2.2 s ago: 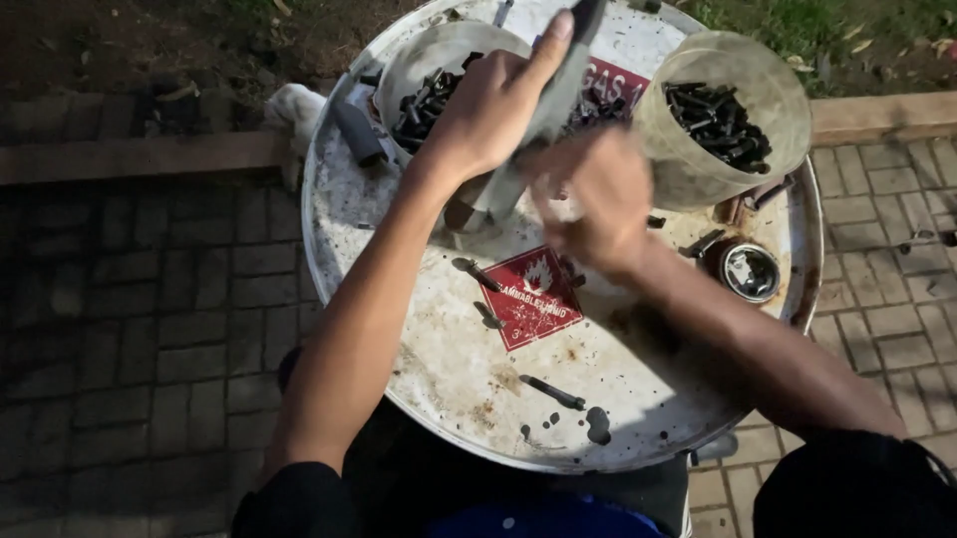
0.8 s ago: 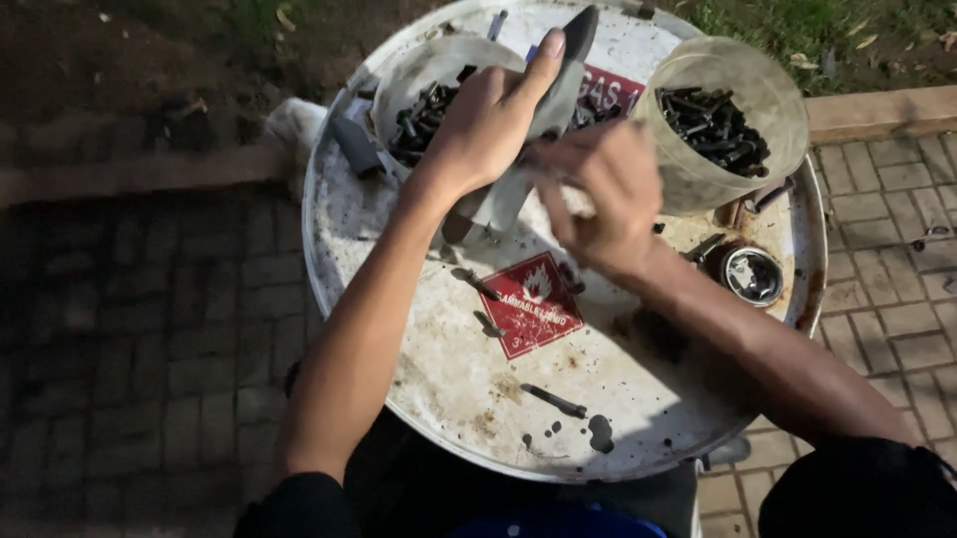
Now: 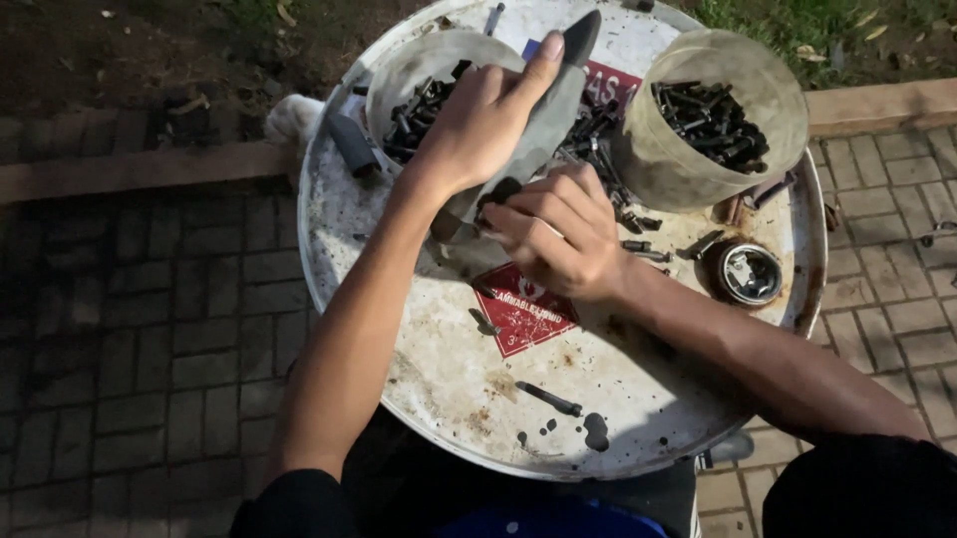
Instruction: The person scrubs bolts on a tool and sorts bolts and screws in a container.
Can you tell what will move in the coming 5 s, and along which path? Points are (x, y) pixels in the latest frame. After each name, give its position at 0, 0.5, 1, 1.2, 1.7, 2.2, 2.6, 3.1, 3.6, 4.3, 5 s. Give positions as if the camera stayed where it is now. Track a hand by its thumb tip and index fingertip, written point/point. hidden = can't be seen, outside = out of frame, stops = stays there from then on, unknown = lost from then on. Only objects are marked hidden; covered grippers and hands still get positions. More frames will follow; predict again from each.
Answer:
bolt with shiny head: (484, 224) (529, 163) (504, 204) (525, 170) hidden hidden hidden (558, 121) (629, 127) (570, 177) hidden
left hand: (559, 53)/(502, 133) (551, 53)/(501, 131) (551, 50)/(494, 130) (545, 51)/(499, 132) (535, 53)/(508, 135) (554, 53)/(490, 129) (546, 47)/(504, 131) (544, 41)/(490, 122) (554, 37)/(495, 105) (552, 40)/(491, 114) (553, 37)/(492, 116)
right hand: (497, 224)/(494, 217) (551, 159)/(537, 168) (512, 208)/(514, 207) (536, 174)/(534, 181) (515, 189)/(516, 199) (530, 199)/(501, 219) (514, 217)/(507, 214) (567, 123)/(560, 136) (636, 121)/(618, 146) (553, 188)/(561, 176) (662, 186)/(630, 141)

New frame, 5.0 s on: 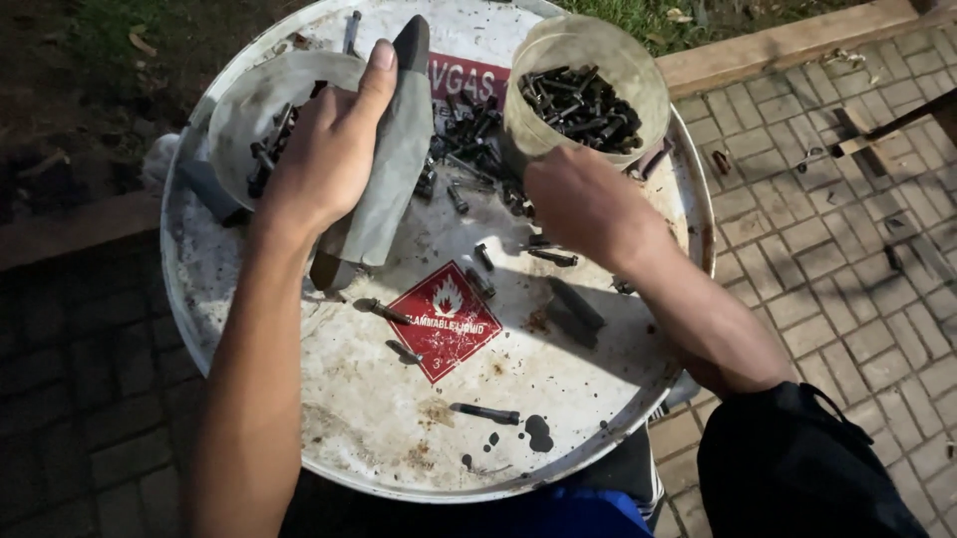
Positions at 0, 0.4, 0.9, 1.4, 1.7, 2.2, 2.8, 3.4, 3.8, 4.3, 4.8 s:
metal bar wrapped in grey sandpaper: (392, 155) (388, 154) (391, 154) (393, 156) (388, 153) (394, 160) (401, 152) (504, 207) (490, 215) (497, 225) (472, 226)
yellowish plastic tub of dark bolts: (586, 102) (586, 102) (586, 102) (586, 102) (575, 102) (594, 156) (568, 230) (583, 255) (577, 262) (578, 273) (559, 264)
left hand: (384, 54)/(342, 148) (375, 54)/(346, 153) (381, 59)/(348, 149) (385, 57)/(346, 151) (378, 51)/(347, 146) (412, 32)/(401, 152) (470, 140)/(400, 172) (556, 213)/(511, 227) (525, 239)/(492, 239) (521, 244)/(489, 238) (505, 234)/(479, 236)
right hand: (549, 180)/(510, 139) (464, 194)/(459, 189) (481, 137)/(486, 133) (483, 180)/(479, 185) (560, 143)/(585, 81) (593, 251)/(593, 209) (594, 316)/(576, 287) (600, 343)/(582, 328) (592, 344)/(576, 331) (618, 341)/(582, 328) (622, 344)/(634, 310)

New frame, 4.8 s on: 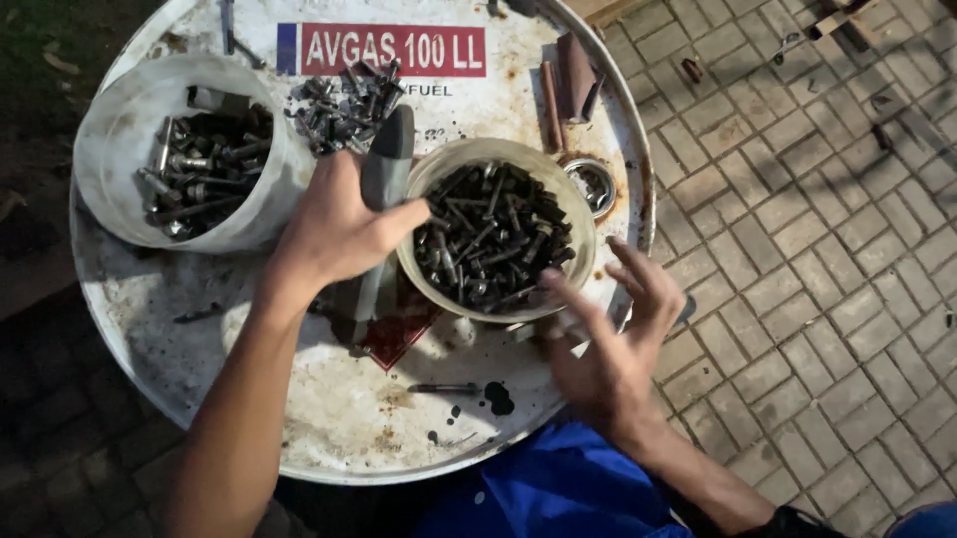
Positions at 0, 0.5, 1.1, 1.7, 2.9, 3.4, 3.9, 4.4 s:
metal bar wrapped in grey sandpaper: (380, 217) (366, 207) (388, 235) (388, 247) (387, 226) (386, 237) (388, 237) (399, 236)
left hand: (417, 217)/(388, 225) (409, 215)/(418, 197) (419, 240)/(449, 165) (420, 249)/(450, 173) (426, 232)/(445, 178) (425, 238)/(454, 177) (429, 243)/(452, 175) (430, 256)/(427, 230)
right hand: (558, 305)/(553, 274) (589, 272)/(563, 259) (529, 295)/(559, 273) (502, 341)/(510, 280) (515, 280)/(505, 269) (495, 296)/(501, 244) (489, 306)/(480, 258) (498, 312)/(489, 282)

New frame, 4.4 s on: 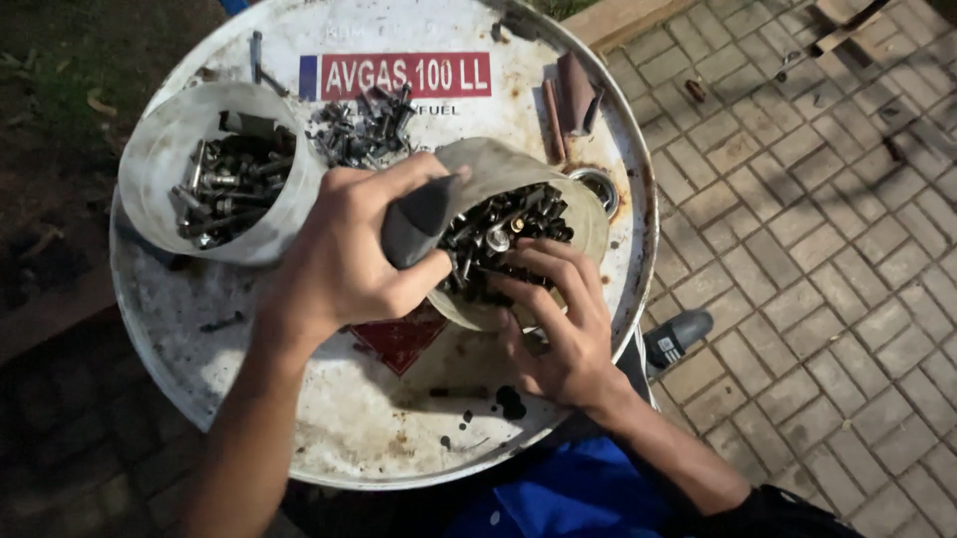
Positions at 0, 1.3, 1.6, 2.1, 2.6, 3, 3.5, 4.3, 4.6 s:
metal bar wrapped in grey sandpaper: (411, 236) (409, 237) (405, 234) (409, 245) (404, 236) (386, 215) (389, 222) (401, 235) (399, 239)
yellowish plastic tub of dark bolts: (511, 236) (508, 243) (506, 239) (499, 239) (496, 237) (490, 230) (494, 228) (504, 227) (508, 232)
bolt with round silver flange head: hidden hidden hidden hidden (568, 264) (559, 242) (567, 243) (537, 261) hidden
left hand: (440, 254)/(437, 230) (433, 258)/(432, 245) (435, 256)/(437, 228) (435, 266)/(448, 236) (428, 258)/(451, 215) (412, 240)/(383, 237) (417, 236)/(411, 239) (439, 242)/(463, 194) (438, 248)/(460, 199)
right hand: (506, 308)/(497, 281) (510, 294)/(528, 258) (532, 296)/(548, 264) (547, 233)/(572, 213) (572, 278)/(590, 260) (565, 270)/(573, 225) (570, 260)/(581, 234) (531, 279)/(548, 262) (544, 284)/(557, 274)

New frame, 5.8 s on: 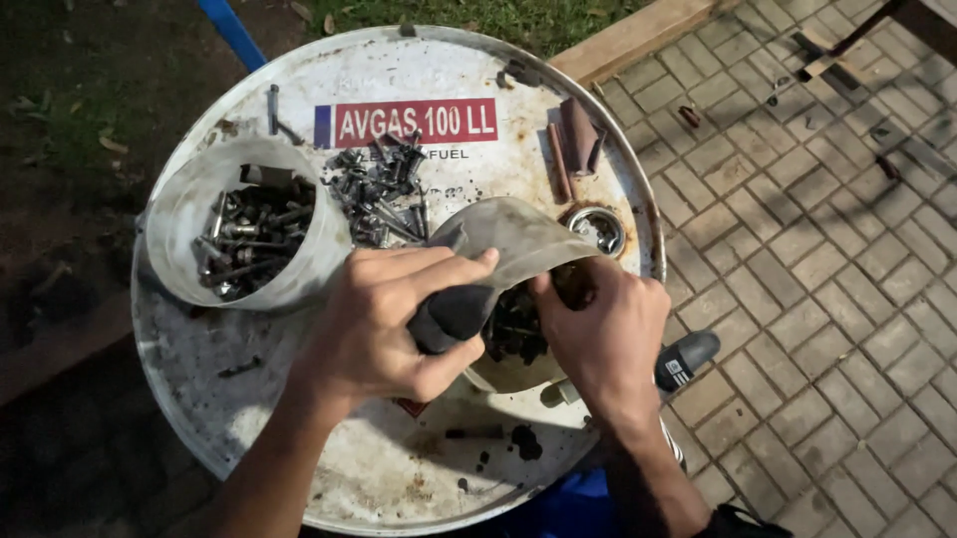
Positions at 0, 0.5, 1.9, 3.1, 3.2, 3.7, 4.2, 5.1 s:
metal bar wrapped in grey sandpaper: (446, 321) (440, 320) (425, 310) (404, 276) (404, 274) (406, 288) (402, 197) (275, 235)
yellowish plastic tub of dark bolts: (523, 293) (521, 296) (514, 292) (527, 280) (524, 284) (514, 294) (502, 263) (476, 208)
left hand: (470, 322)/(493, 277) (473, 329)/(487, 281) (464, 320)/(477, 278) (452, 288)/(466, 245) (446, 289)/(461, 242) (446, 298)/(454, 268) (471, 212)/(417, 226) (270, 149)/(269, 184)
right hand: (538, 274)/(572, 305) (524, 279)/(547, 252) (530, 291)/(539, 286) (511, 304)/(475, 252) (514, 302)/(458, 267) (542, 310)/(511, 321) (475, 278)/(471, 272) (472, 154)/(486, 162)

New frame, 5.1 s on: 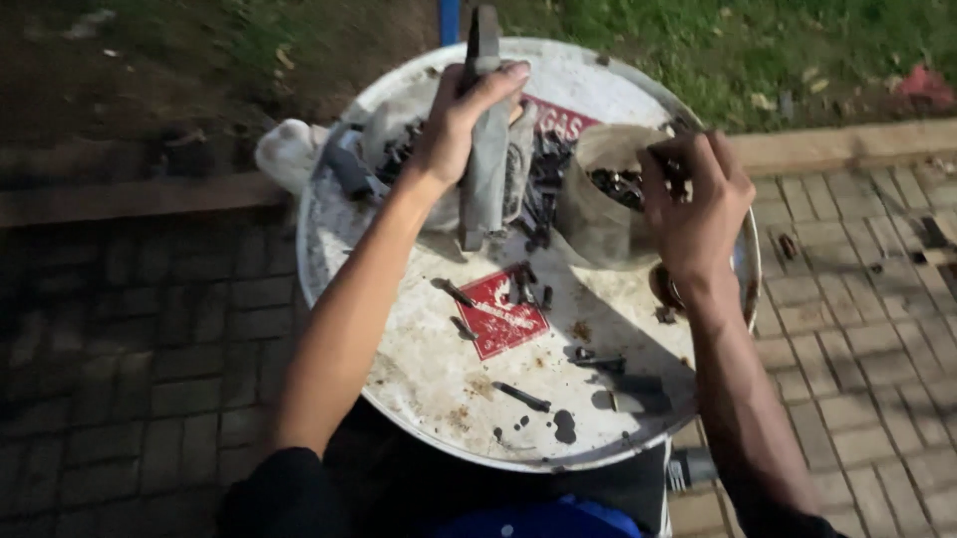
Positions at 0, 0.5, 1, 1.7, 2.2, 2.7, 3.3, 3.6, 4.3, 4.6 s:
metal bar wrapped in grey sandpaper: (484, 142) (483, 153) (485, 151) (484, 155) (482, 157) (482, 154) (466, 151) (469, 145) (469, 152) (467, 153)
yellowish plastic tub of dark bolts: (628, 194) (628, 190) (634, 188) (637, 176) (638, 174) (643, 174) stops
short dark steel bolt: hidden hidden hidden (622, 155) (620, 160) (630, 173) (555, 173) (514, 174) (488, 197) (490, 206)
left hand: (525, 75)/(499, 103) (525, 116)/(502, 140) (526, 103)/(515, 118) (529, 110)/(504, 137) (522, 108)/(495, 131) (526, 113)/(501, 136) (505, 97)/(488, 95) (518, 97)/(488, 130) (547, 101)/(516, 147) (531, 100)/(504, 157)
right hand: (648, 149)/(658, 159) (668, 160)/(681, 164) (661, 168)/(664, 168) (613, 175)/(617, 166) (630, 174)/(621, 172) (633, 177)/(640, 171) (511, 181)/(520, 157) (516, 174)/(527, 157) (490, 203)/(492, 189) (495, 219)/(497, 197)

